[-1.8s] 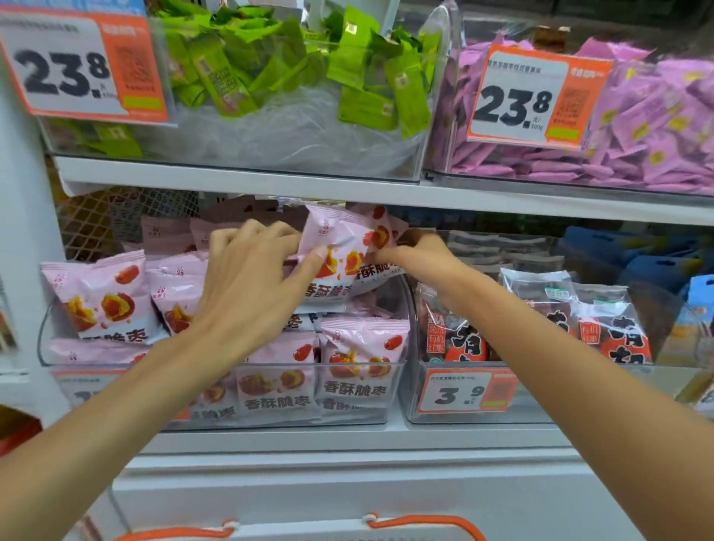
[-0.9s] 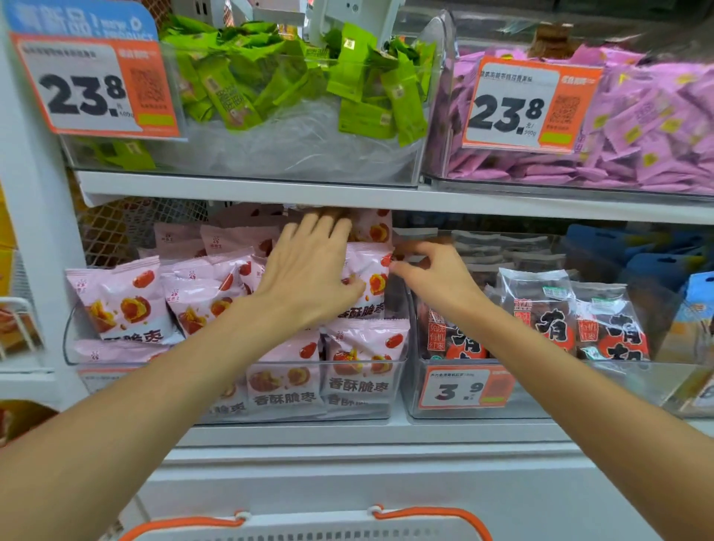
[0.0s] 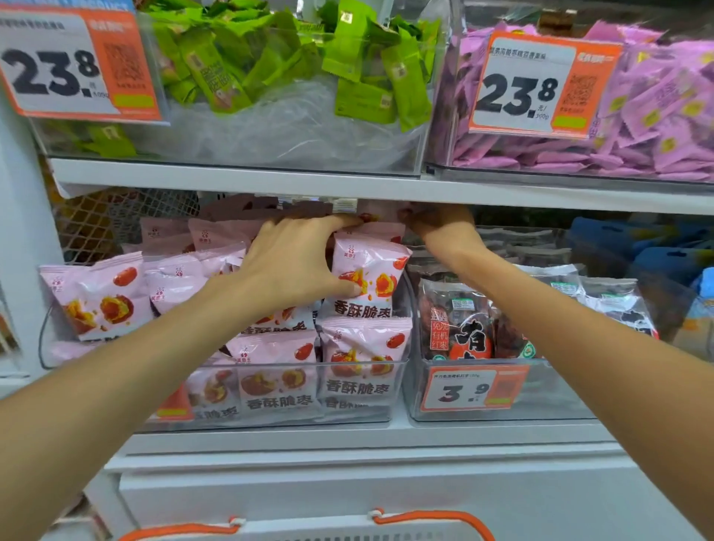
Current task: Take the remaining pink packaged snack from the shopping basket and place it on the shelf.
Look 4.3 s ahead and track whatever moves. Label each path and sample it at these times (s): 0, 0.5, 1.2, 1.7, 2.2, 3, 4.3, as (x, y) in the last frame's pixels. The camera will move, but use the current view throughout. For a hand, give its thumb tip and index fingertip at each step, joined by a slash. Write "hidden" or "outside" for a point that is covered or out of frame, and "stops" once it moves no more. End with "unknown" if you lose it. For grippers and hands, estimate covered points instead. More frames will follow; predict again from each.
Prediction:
pink jujube snack packet: (369, 276) (372, 278) (369, 279) (364, 278) (365, 279) (371, 290) (371, 290)
left hand: (367, 284)/(354, 215) (368, 288)/(355, 229) (357, 268)/(325, 219) (329, 236)/(310, 238) (342, 240)/(308, 224) outside outside
right hand: (400, 215)/(405, 204) (418, 227)/(392, 229) (373, 272)/(371, 226) (358, 272)/(372, 230) (364, 274)/(366, 219) outside outside

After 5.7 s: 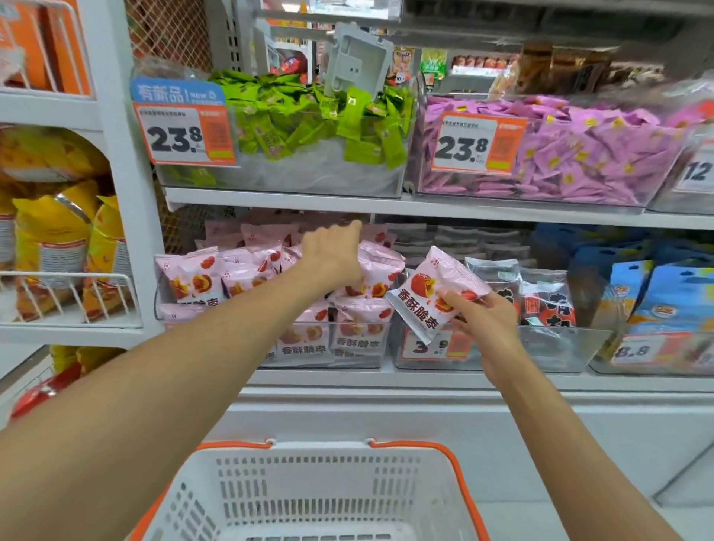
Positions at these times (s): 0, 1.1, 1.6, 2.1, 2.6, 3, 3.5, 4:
pink jujube snack packet: (436, 292) (395, 292) (383, 287) (350, 263) (329, 253) (401, 267) (443, 252) (432, 239)
left hand: (360, 276)/(353, 241) (302, 280)/(305, 236) (305, 278)/(297, 240) (286, 282)/(301, 249) (170, 274)/(160, 231) (206, 292)/(207, 258) (398, 242)/(360, 245) (402, 254)/(364, 267)
right hand: (438, 290)/(450, 282) (413, 289)/(414, 280) (405, 280)/(409, 268) (371, 258)/(370, 251) (361, 246)/(360, 237) (428, 266)/(428, 263) (451, 255)/(457, 254) (440, 244)/(449, 245)

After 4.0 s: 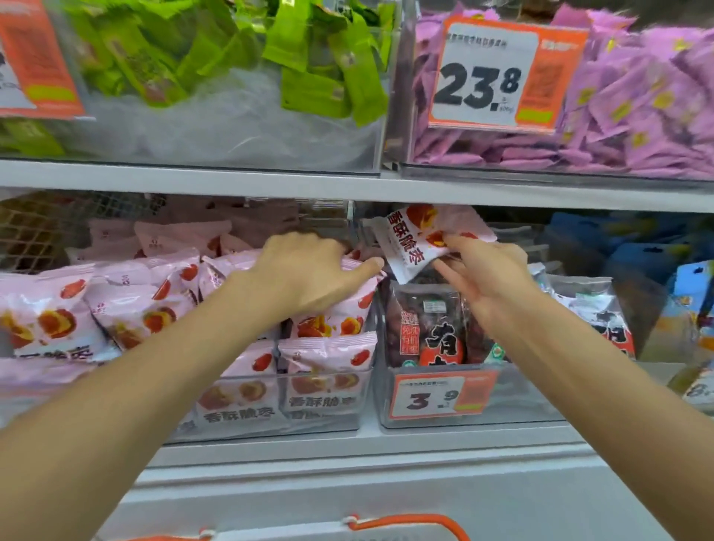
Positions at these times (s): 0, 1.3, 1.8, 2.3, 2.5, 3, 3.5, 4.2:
pink jujube snack packet: (428, 236) (359, 212) hidden hidden hidden hidden hidden hidden
left hand: (383, 260)/(327, 280) (373, 256)/(346, 251) (366, 257)/(330, 196) (364, 249)/(330, 221) (363, 235)/(328, 237) (297, 482)/(309, 456) outside outside
right hand: (438, 243)/(450, 244) (363, 238)/(368, 222) (360, 241)/(345, 237) (381, 223)/(361, 225) (386, 239)/(379, 229) (432, 510)/(408, 507) outside outside

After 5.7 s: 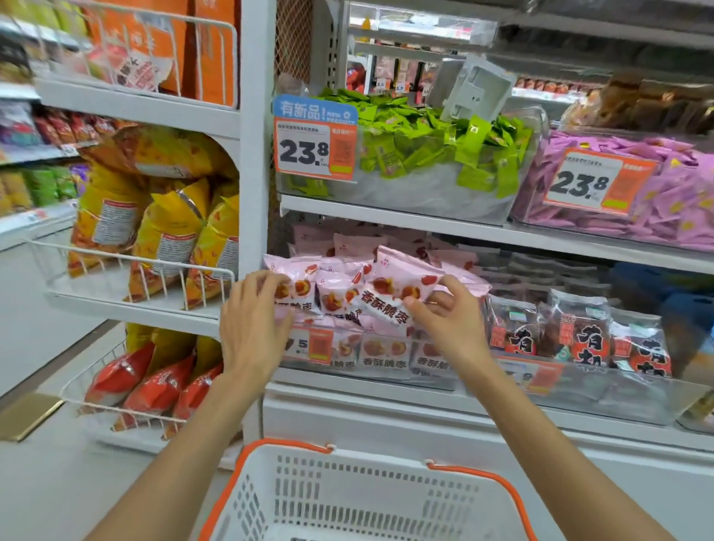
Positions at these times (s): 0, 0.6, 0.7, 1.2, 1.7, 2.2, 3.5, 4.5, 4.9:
pink jujube snack packet: (396, 290) (323, 289) (322, 290) (325, 294) (325, 291) (323, 293) hidden (342, 289) (342, 289)
left hand: (290, 313)/(282, 281) (305, 296)/(299, 279) (309, 293)/(303, 278) (311, 285)/(307, 288) (322, 284)/(289, 244) (319, 288)/(293, 253) (392, 296)/(381, 252) (439, 295)/(436, 252) (451, 305)/(427, 248)
right hand: (405, 299)/(419, 283) (337, 292)/(353, 292) (338, 291)/(353, 288) (345, 290)/(347, 254) (336, 290)/(362, 246) (331, 294)/(359, 251) (420, 266)/(400, 251) (450, 288)/(455, 263) (467, 266)/(461, 263)

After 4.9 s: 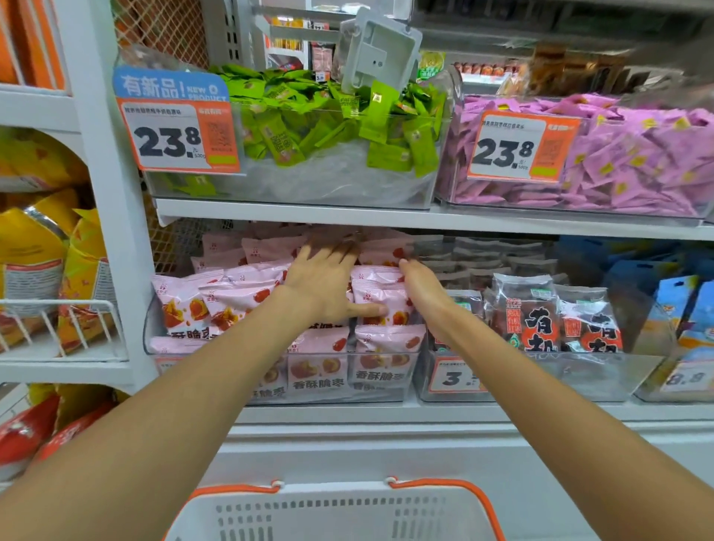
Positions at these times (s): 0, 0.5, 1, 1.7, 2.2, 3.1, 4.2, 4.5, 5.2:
left hand: (388, 308)/(359, 244) (386, 314)/(362, 254) (386, 311)/(357, 242) (282, 278)/(262, 244) (259, 330)/(249, 269) (314, 474)/(324, 450) (528, 338)/(513, 267) (527, 351)/(518, 272) (550, 298)/(529, 283)
right hand: (405, 260)/(401, 257) (405, 255)/(387, 259) (427, 252)/(408, 257) (344, 311)/(354, 265) (304, 311)/(294, 268) (453, 455)/(428, 448) (582, 323)/(563, 273) (582, 350)/(545, 282) (567, 312)/(544, 288)

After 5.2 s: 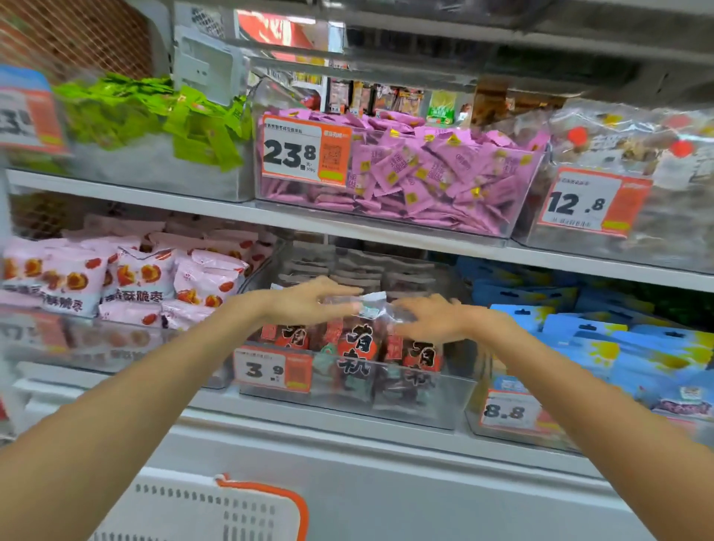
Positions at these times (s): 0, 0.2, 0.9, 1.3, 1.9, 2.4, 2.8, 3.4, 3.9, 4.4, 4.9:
left hand: (357, 304)/(362, 291) (341, 287)/(330, 283) (349, 286)/(342, 287) (367, 317)/(346, 307) (294, 332)/(304, 285) (283, 306)/(304, 268) (500, 318)/(503, 289) (535, 354)/(519, 334) (560, 357)/(545, 326) (549, 300)/(541, 292) (516, 301)/(505, 292)
right hand: (384, 323)/(389, 301) (390, 285)/(395, 295) (389, 292)/(382, 303) (391, 308)/(391, 295) (345, 329)/(353, 281) (353, 314)/(357, 277) (583, 355)/(556, 332) (667, 352)/(657, 329) (634, 354)/(625, 324) (686, 305)/(657, 312) (646, 321)/(629, 318)

